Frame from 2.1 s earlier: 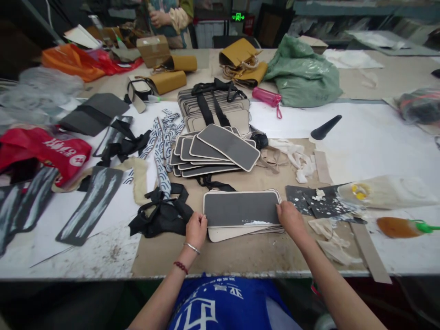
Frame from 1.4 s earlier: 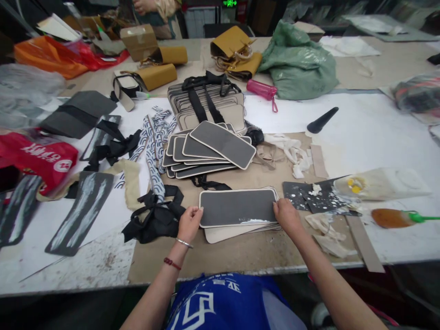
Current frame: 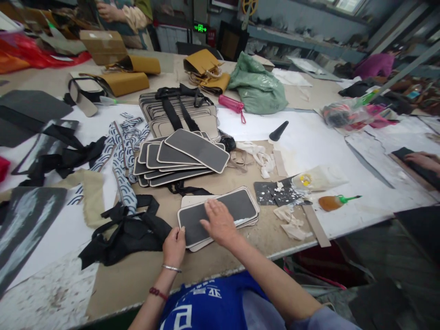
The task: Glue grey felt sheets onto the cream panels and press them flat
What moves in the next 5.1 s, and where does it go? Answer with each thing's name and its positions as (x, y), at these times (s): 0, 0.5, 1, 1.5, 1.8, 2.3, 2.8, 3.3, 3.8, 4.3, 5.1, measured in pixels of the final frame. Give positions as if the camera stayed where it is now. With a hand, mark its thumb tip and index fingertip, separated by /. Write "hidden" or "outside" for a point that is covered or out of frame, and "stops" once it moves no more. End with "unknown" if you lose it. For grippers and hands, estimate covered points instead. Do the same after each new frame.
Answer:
left hand: (184, 228)/(182, 240) (187, 230)/(185, 240) (189, 230)/(186, 242) (191, 230)/(187, 241) (187, 231)/(185, 242) (185, 230)/(182, 240) (183, 229)/(182, 240) (224, 209)/(217, 194) (222, 209)/(217, 194) (222, 209)/(217, 194) (193, 210)/(186, 201)
right hand: (203, 221)/(206, 204) (189, 240)/(192, 215) (209, 230)/(210, 207) (229, 220)/(229, 200) (264, 214)/(268, 198) (253, 211)/(254, 210) (250, 202)/(253, 205) (249, 203)/(252, 205) (244, 191)/(241, 199) (247, 192)/(242, 195) (251, 200)/(249, 202)

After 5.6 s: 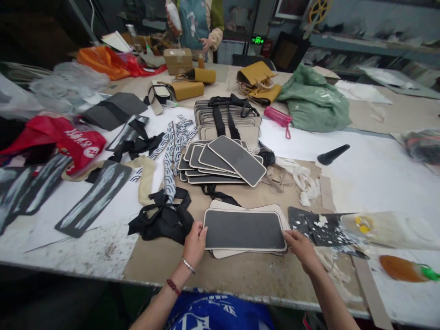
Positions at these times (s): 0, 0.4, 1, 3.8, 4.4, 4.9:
cream panel faced with grey felt: (244, 230) (248, 215) (248, 194) stops
grey felt sheet: (96, 197) (96, 197) (96, 197) (87, 205) (221, 240) (251, 272)
left hand: (206, 228)/(206, 230) (207, 201)/(209, 203) (224, 251)/(228, 234) (101, 247)/(106, 242) (192, 243)/(187, 229) (206, 215)/(206, 214)
right hand: (283, 231)/(282, 236) (287, 216)/(288, 225) (224, 232)/(225, 212) (147, 244)/(161, 235) (246, 271)/(244, 278) (314, 284)/(312, 293)

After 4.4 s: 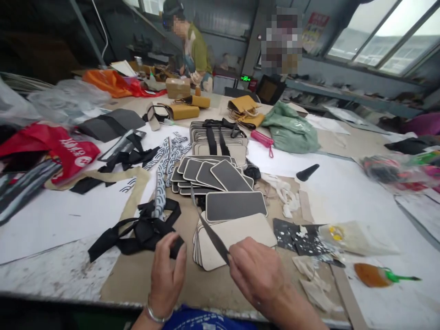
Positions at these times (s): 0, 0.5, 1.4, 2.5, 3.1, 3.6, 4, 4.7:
grey felt sheet: (212, 235) (237, 269) (241, 240) (237, 241) (237, 241) (237, 240) (236, 240) (239, 244)
left hand: (183, 247)/(179, 234) (197, 221)/(196, 222) (205, 238)/(203, 248) (204, 239)/(202, 244) (206, 239)/(204, 244) (205, 240)/(204, 244) (204, 241)/(203, 244) (200, 242)/(200, 246)
right hand: (232, 258)/(230, 267) (286, 268)/(285, 276) (270, 225)/(272, 230) (269, 224)/(270, 229) (268, 224)/(270, 227) (269, 224)/(270, 229) (270, 226)/(268, 228) (269, 232)/(272, 240)

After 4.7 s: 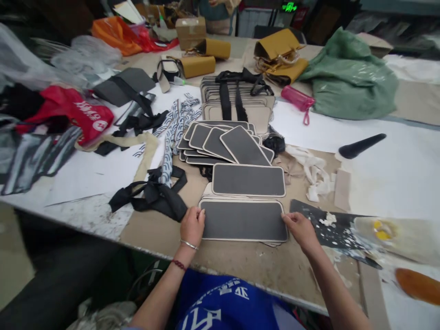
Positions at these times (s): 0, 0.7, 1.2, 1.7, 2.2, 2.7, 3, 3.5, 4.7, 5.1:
grey felt sheet: (243, 220) (242, 221) (242, 222) (237, 219) (243, 209) (240, 214) (242, 217) (234, 206) (238, 224) (241, 215)
cream panel: (243, 220) (243, 220) (245, 223) (239, 221) (244, 213) (243, 219) (245, 222) (236, 214) (243, 231) (242, 216)
left hand: (201, 212)/(201, 215) (195, 215)/(197, 212) (203, 212)/(200, 219) (202, 205)/(197, 213) (212, 187)/(207, 195) (208, 195)/(205, 203) (212, 200)/(212, 205) (205, 188)/(202, 183) (204, 200)/(200, 199) (210, 197)/(205, 203)
right hand: (282, 214)/(285, 222) (281, 216)/(283, 223) (278, 215)/(281, 220) (277, 217)/(280, 223) (291, 220)/(288, 223) (236, 229)/(238, 219) (240, 228)/(242, 214) (241, 227)/(243, 212) unknown

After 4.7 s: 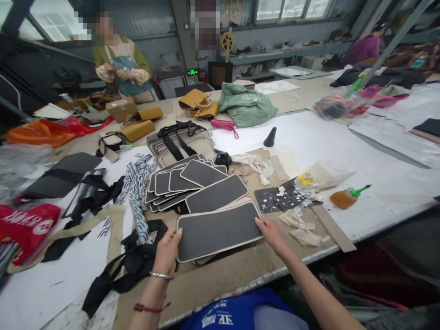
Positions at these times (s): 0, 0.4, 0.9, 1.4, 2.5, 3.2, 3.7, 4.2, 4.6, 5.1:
cream panel: (219, 231) (225, 226) (227, 227) (227, 226) (227, 229) stops
left hand: (184, 228)/(182, 231) (192, 226)/(191, 234) (189, 231)/(188, 241) (188, 233)/(193, 236) (187, 229)/(190, 231) (188, 228)/(191, 231) (190, 236)/(190, 239) (193, 238)/(192, 241) (197, 249)/(198, 245) (197, 250)/(196, 248)

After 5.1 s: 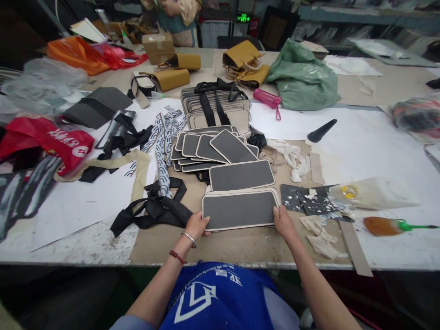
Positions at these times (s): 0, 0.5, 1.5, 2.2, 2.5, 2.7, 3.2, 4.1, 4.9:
left hand: (212, 218)/(211, 217) (210, 219)/(210, 218) (211, 216)/(210, 217) (228, 211)/(225, 199) (238, 210)/(234, 194) (238, 210)/(234, 195) (238, 210)/(234, 195) (239, 213)/(235, 193) (210, 218)/(209, 209)
right hand: (276, 209)/(275, 212) (275, 211)/(281, 220) (276, 210)/(282, 218) (276, 209)/(280, 215) (277, 210)/(279, 214) (278, 209)/(278, 213) (264, 203)/(270, 195) (260, 200)/(264, 184) (284, 210)/(280, 206)

